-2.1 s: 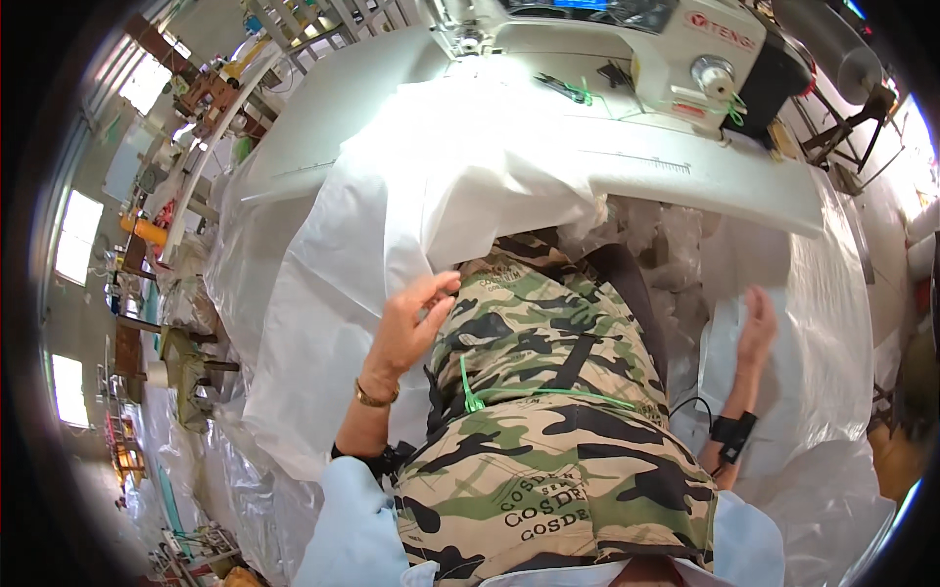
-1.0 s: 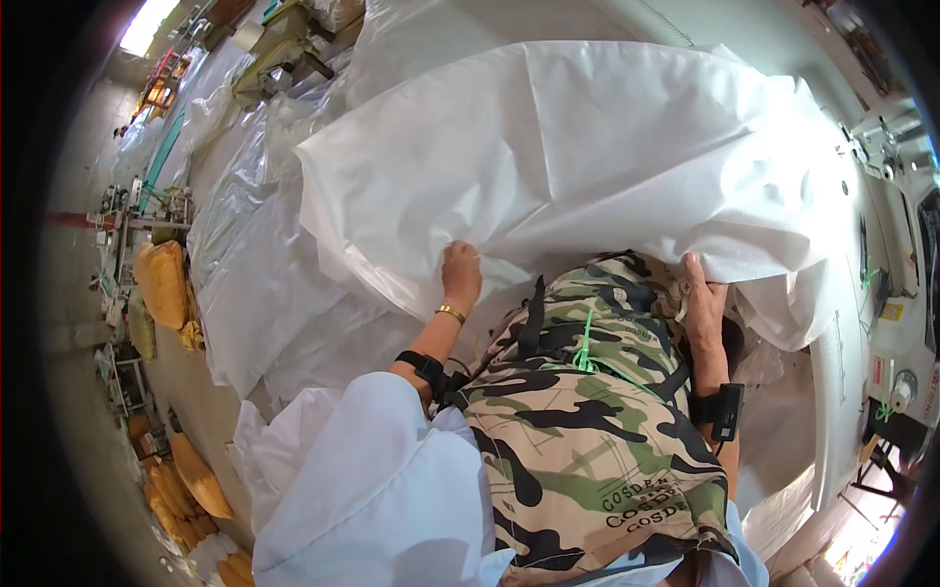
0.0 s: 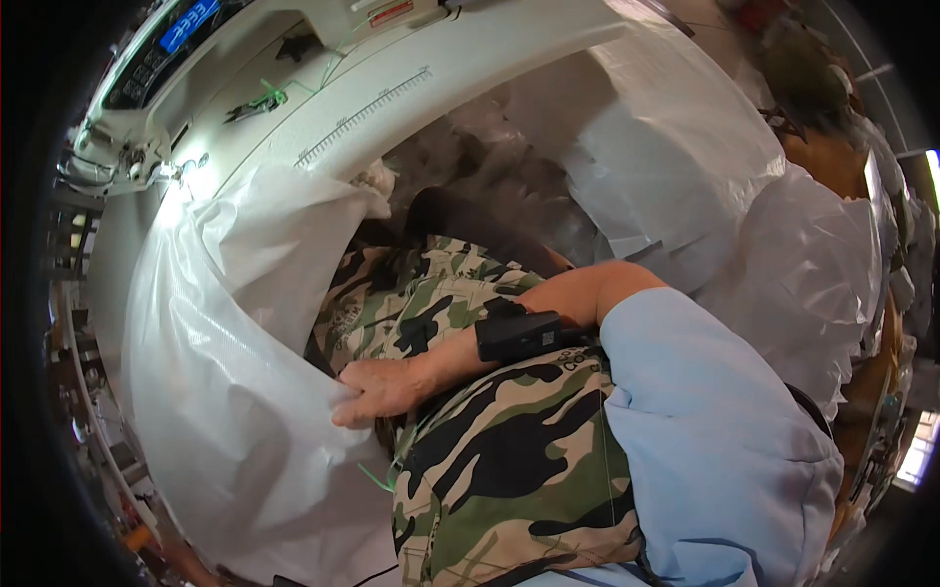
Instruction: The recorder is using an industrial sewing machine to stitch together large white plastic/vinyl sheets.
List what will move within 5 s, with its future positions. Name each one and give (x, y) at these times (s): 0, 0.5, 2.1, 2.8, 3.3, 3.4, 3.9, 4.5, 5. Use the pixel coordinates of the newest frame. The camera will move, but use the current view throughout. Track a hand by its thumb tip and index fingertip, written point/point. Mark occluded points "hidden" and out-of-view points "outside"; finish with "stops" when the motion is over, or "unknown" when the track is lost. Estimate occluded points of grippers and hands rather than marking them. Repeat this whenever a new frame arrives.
large white plastic sheeting: (242, 352) (205, 376) (212, 461) (209, 437) (201, 420) (202, 418) (192, 426) (210, 483) (220, 491)
left hand: (162, 532)/(157, 527) (315, 401)/(298, 386) (318, 408)/(316, 419) (313, 410)/(321, 405) (284, 411)/(286, 406) (278, 418)/(279, 415) (230, 435)/(232, 442) (314, 381)/(319, 387) (289, 403)/(297, 412)
right hand: (343, 430)/(355, 418) (358, 457)/(352, 436) (372, 461)/(377, 439) (379, 458)/(364, 452) (381, 448)/(357, 446) (345, 374)/(327, 363) (364, 232)/(365, 231) (370, 427)/(389, 405) (381, 474)/(367, 463)

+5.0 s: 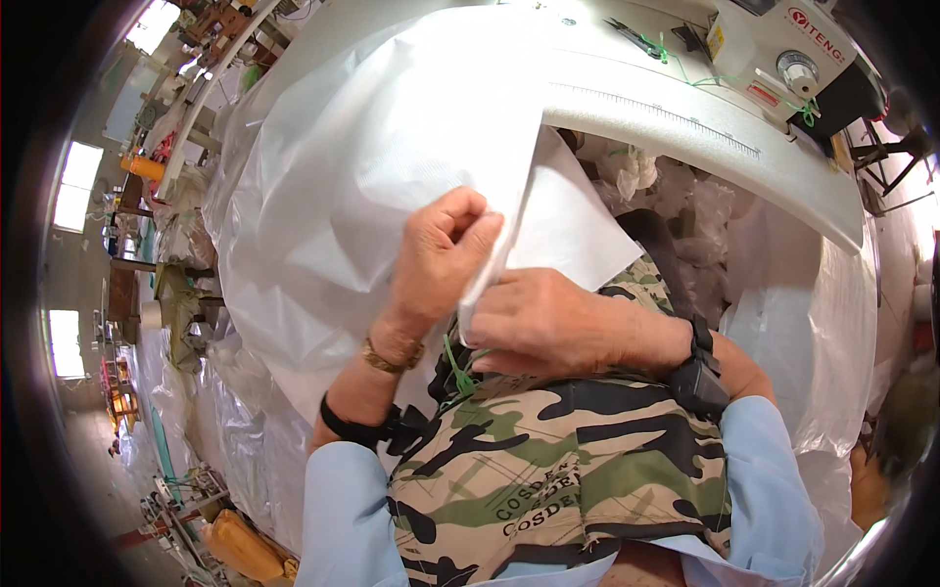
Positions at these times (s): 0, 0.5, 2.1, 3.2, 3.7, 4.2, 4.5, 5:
large white plastic sheeting: (389, 183) (353, 67) (343, 199) (390, 139) (372, 107) (361, 121) (383, 119) (386, 136)
left hand: (492, 215)/(486, 228) (379, 89)/(367, 93) (451, 213)/(443, 196) (500, 215)/(507, 214) (508, 105)/(495, 114) (518, 31)/(515, 33) (489, 192)/(450, 149) (441, 237)/(414, 227)
right hand: (489, 338)/(493, 319) (357, 196)/(359, 180) (498, 133)/(497, 123) (519, 59)/(535, 36) (522, 79)/(535, 44) (531, 50)/(529, 34) (532, 49)/(546, 43) (538, 58)/(530, 83)

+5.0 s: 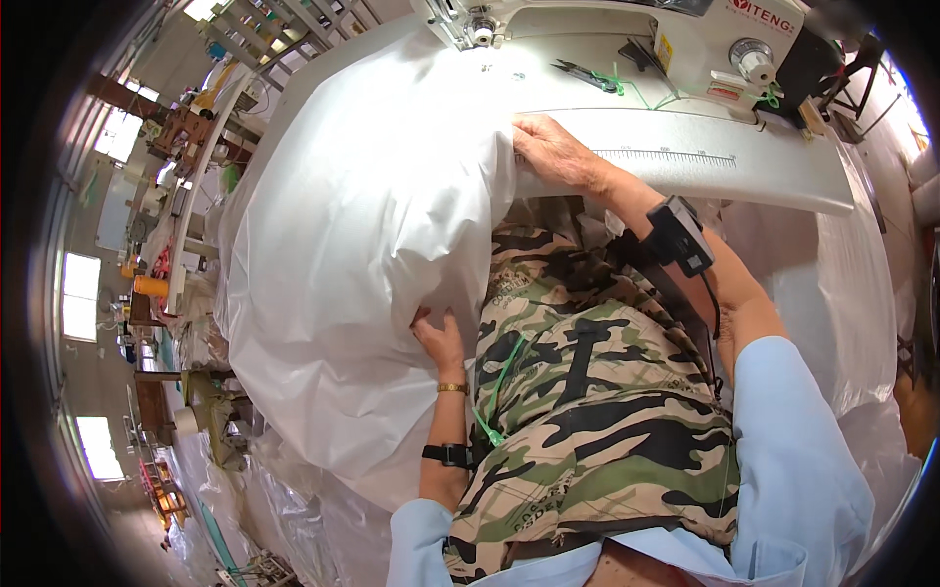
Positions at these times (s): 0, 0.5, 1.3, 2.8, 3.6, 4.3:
large white plastic sheeting: (374, 235) (379, 223) (400, 253) (390, 277) (397, 246) (383, 257)
left hand: (451, 312)/(424, 307) (329, 313)/(321, 316) (446, 338)/(434, 328) (377, 371)/(387, 367) (471, 316)/(457, 302) (261, 288)/(278, 299)
right hand: (498, 131)/(497, 156) (495, 216)/(492, 235) (537, 337)/(534, 312) (579, 345)/(590, 336) (524, 275)/(534, 262) (469, 127)/(474, 121)

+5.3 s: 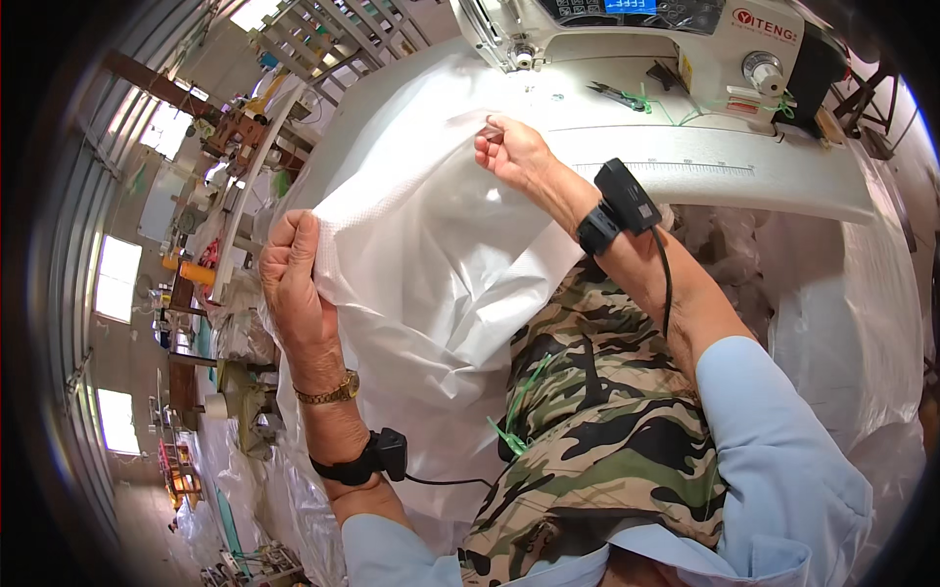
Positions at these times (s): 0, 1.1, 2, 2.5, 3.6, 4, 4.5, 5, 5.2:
large white plastic sheeting: (411, 242) (441, 279) (431, 259) (438, 247) (405, 318) (394, 306) (409, 294) (420, 293) (415, 240)
left hand: (300, 216)/(321, 223) (506, 364)/(509, 370) (431, 328)/(447, 325) (440, 326)/(453, 323) (456, 317)/(470, 323) (468, 321)/(473, 331) (486, 328)/(466, 338) (395, 298)/(387, 312) (383, 257)/(376, 271)
right hand: (488, 121)/(484, 123) (515, 417)/(525, 404) (584, 280)/(586, 272) (601, 258)/(597, 251) (509, 531)/(523, 505) (492, 529)/(508, 498) (477, 525)/(489, 500) (494, 340)/(498, 265) (422, 328)/(402, 303)

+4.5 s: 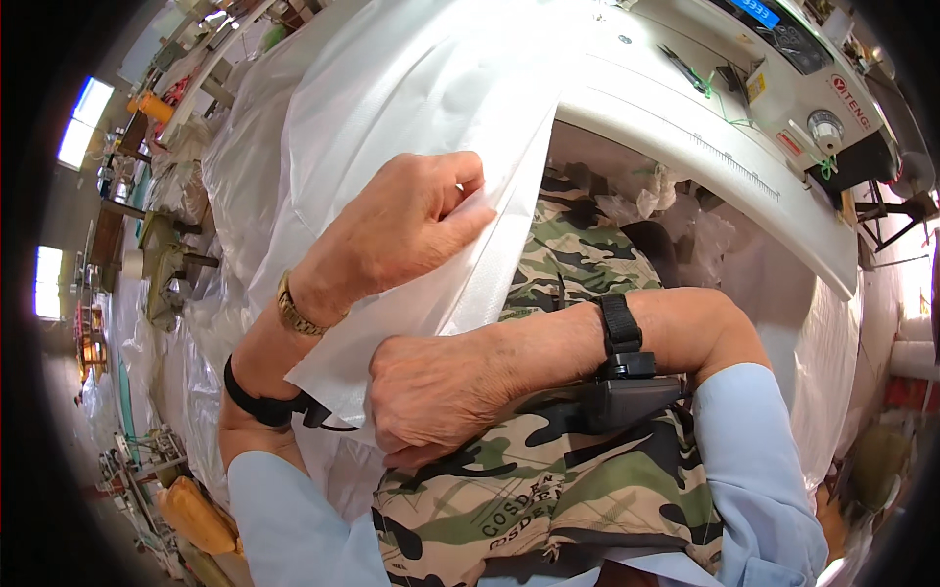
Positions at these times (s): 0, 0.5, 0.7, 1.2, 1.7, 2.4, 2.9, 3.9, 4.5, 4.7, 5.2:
large white plastic sheeting: (411, 139) (419, 147) (433, 91) (403, 97) (407, 116) (390, 162) (391, 165) (402, 161) (451, 103) (451, 90) (449, 65)
left hand: (489, 212)/(459, 216) (389, 140)/(370, 157) (418, 70)/(397, 87) (383, 194)/(391, 188) (439, 233)/(443, 229) (462, 237)/(464, 226) (471, 235)/(468, 205) (464, 234)/(473, 203) (527, 229)/(512, 233) (522, 203)/(518, 201) (563, 106)/(551, 107)
right hand: (402, 458)/(420, 428) (478, 236)/(523, 150) (387, 201)/(374, 167) (438, 185)/(432, 170) (371, 228)/(365, 195) (530, 126)/(529, 121) (538, 133)/(540, 124) (551, 117)/(563, 89) (565, 74)/(592, 59) stops

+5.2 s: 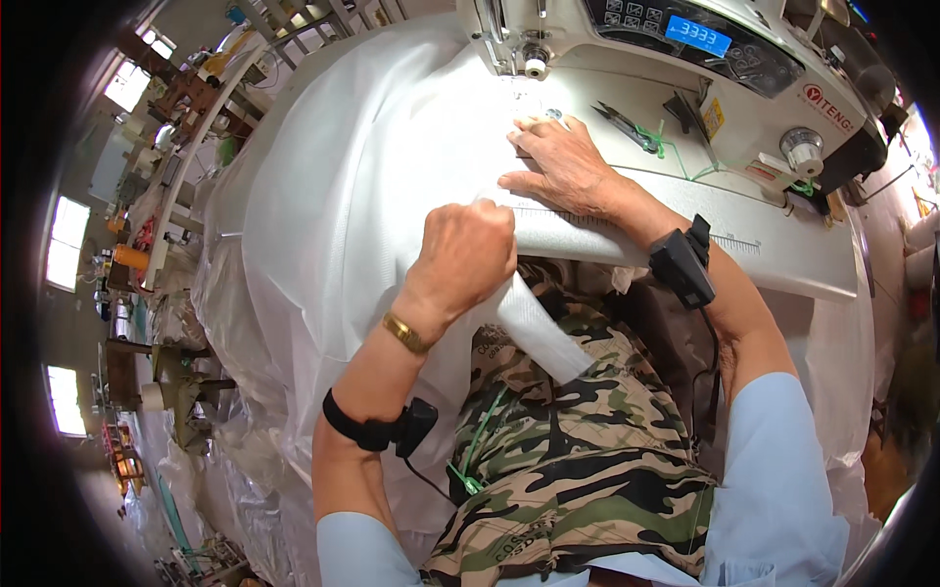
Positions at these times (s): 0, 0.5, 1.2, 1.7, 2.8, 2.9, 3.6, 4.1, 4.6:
large white plastic sheeting: (374, 220) (366, 217) (384, 256) (408, 257) (389, 272) (387, 272) (396, 268) (393, 313) (398, 323)
left hand: (503, 233)/(491, 240) (510, 140)/(502, 145) (450, 364)/(438, 357) (300, 446)/(332, 404) (444, 426)/(437, 413) (446, 421)/(442, 412) (386, 356)/(372, 343) (471, 400)/(461, 403) (472, 390)/(484, 386)
right hand: (504, 182)/(517, 144) (519, 157)/(514, 137) (620, 218)/(584, 202) (669, 218)/(675, 217) (456, 489)/(465, 455) (459, 488)/(463, 452) (491, 368)/(485, 372) (497, 466)/(511, 457) (493, 473)/(494, 462)

